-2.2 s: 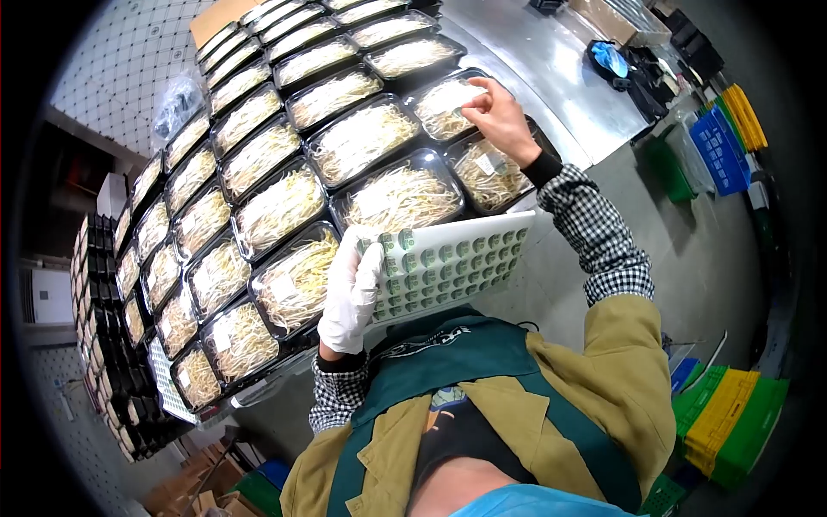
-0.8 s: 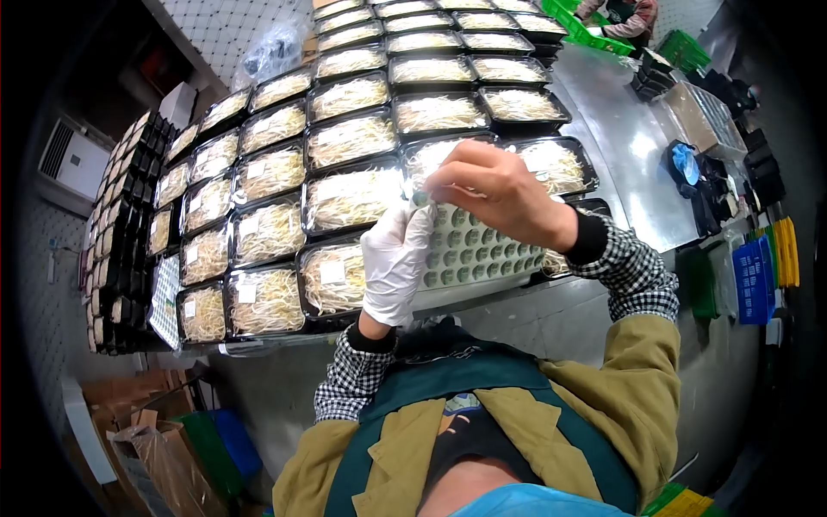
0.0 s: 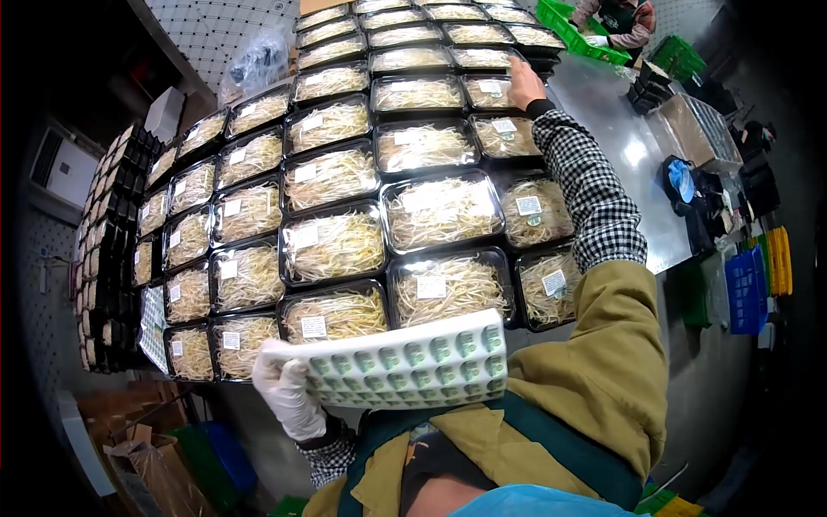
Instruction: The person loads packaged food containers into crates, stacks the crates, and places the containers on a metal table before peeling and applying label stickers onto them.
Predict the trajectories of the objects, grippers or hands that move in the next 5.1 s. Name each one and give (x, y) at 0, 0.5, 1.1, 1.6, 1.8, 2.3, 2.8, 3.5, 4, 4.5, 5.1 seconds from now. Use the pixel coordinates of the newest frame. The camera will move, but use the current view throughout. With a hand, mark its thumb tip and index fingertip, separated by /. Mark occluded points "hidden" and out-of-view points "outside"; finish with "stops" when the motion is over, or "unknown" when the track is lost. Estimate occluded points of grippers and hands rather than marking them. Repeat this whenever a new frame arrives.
left hand: (293, 357)/(292, 355) (261, 362)/(266, 358) (286, 351)/(277, 348) (243, 398)/(240, 388) (218, 388)/(215, 384) (238, 389)/(216, 374) (220, 392)/(218, 387) (231, 394)/(231, 393) (234, 389)/(233, 386) (229, 389)/(230, 383) (239, 397)/(243, 390)
right hand: (508, 77)/(509, 56) (487, 53)/(496, 43) (401, 57)/(409, 55) (400, 47)/(409, 44) (311, 128)/(325, 147) (310, 294)/(318, 288) (289, 350)/(258, 344) (410, 83)/(420, 55) (421, 132)/(441, 110) (430, 199)/(436, 200) (291, 404)/(274, 384)

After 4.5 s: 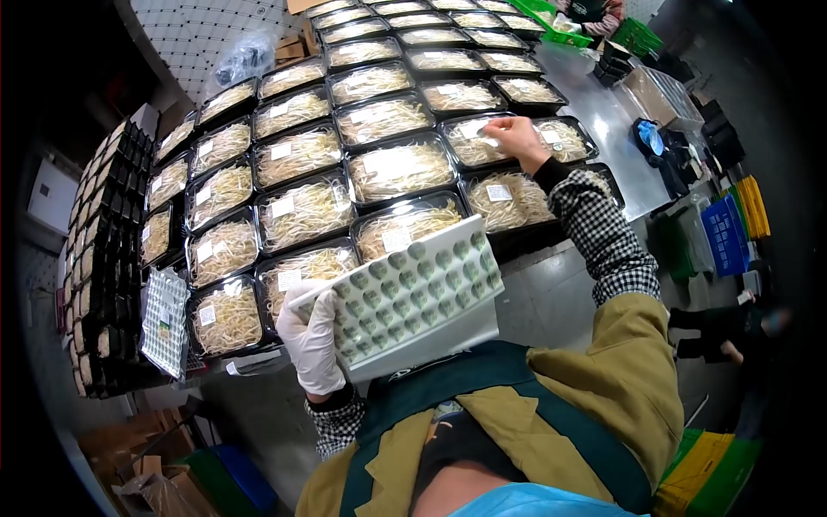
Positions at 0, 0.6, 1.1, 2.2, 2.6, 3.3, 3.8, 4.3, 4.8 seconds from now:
left hand: (331, 289)/(328, 286) (346, 294)/(349, 289) (387, 287)/(392, 290) (311, 374)/(312, 369) (277, 361)/(274, 340) (256, 334)/(265, 325) (265, 325)/(286, 318) (257, 367)/(260, 355) (224, 351)/(228, 343)
right hand: (485, 127)/(487, 129) (421, 280)/(405, 255) (469, 297)/(456, 296) (406, 255)/(417, 226) (388, 177)/(399, 175) (319, 316)/(314, 295) (310, 201)/(300, 178) (385, 91)/(385, 73) (372, 56)/(379, 53)

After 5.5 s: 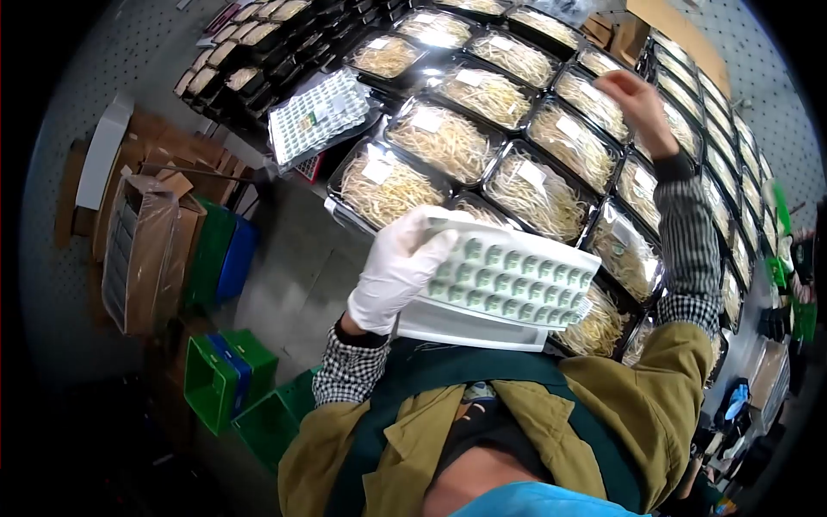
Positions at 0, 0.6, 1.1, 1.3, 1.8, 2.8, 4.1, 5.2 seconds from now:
left hand: (452, 233)/(461, 219) (294, 297)/(320, 271) (293, 230)/(301, 207) (282, 221)/(287, 197) (282, 201)/(286, 188) (282, 178)/(284, 177) (303, 149)/(309, 148) (247, 165)/(250, 178)
right hand: (610, 94)/(607, 93) (502, 263)/(505, 264) (473, 259)/(489, 265) (485, 258)/(508, 271) (386, 251)/(391, 247) (532, 187)/(556, 161) (457, 94)/(460, 81) (619, 65)/(630, 53)

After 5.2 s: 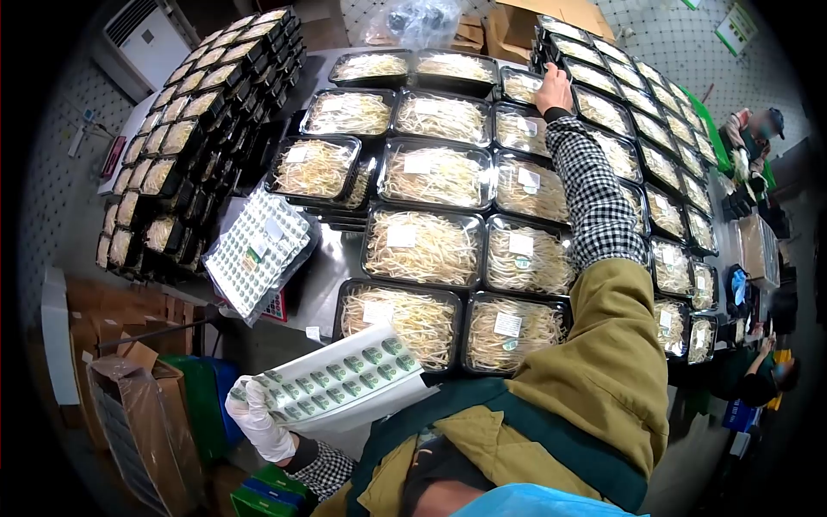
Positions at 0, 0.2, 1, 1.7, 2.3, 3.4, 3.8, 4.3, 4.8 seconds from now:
left hand: (251, 378)/(262, 388) (228, 342)/(237, 354) (209, 274)/(218, 269) (205, 287)/(217, 284) (230, 335)/(234, 328) (269, 361)/(277, 351) (260, 376)/(263, 366) (208, 328)/(213, 322) (171, 271)/(172, 252)
right hand: (540, 82)/(547, 65) (484, 58)/(494, 49) (435, 115)/(444, 118) (213, 295)/(205, 274) (414, 177)/(432, 148) (378, 342)/(389, 347) (386, 336)/(406, 339) (231, 255)/(238, 250) (291, 171)/(303, 172)

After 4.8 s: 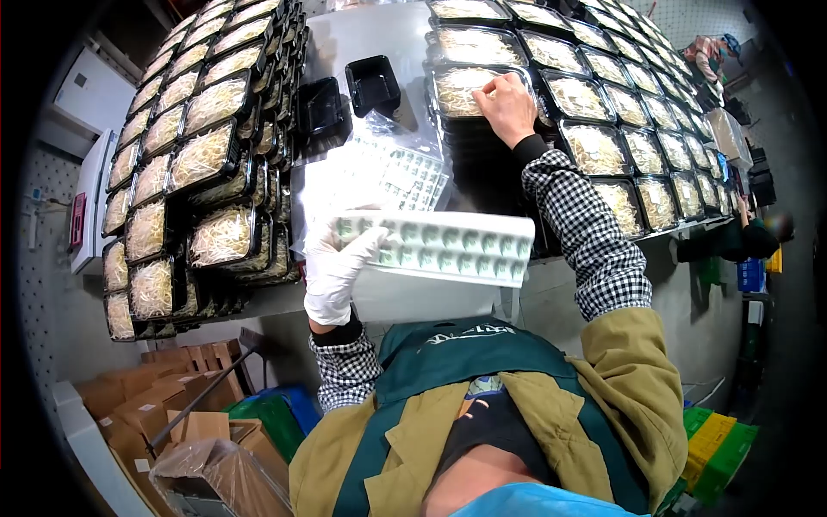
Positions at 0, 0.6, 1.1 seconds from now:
left hand: (383, 230)/(372, 202) (332, 202)/(323, 193) (330, 203)/(326, 200)
right hand: (477, 94)/(488, 95) (474, 156)/(472, 152) (467, 148)/(466, 142)

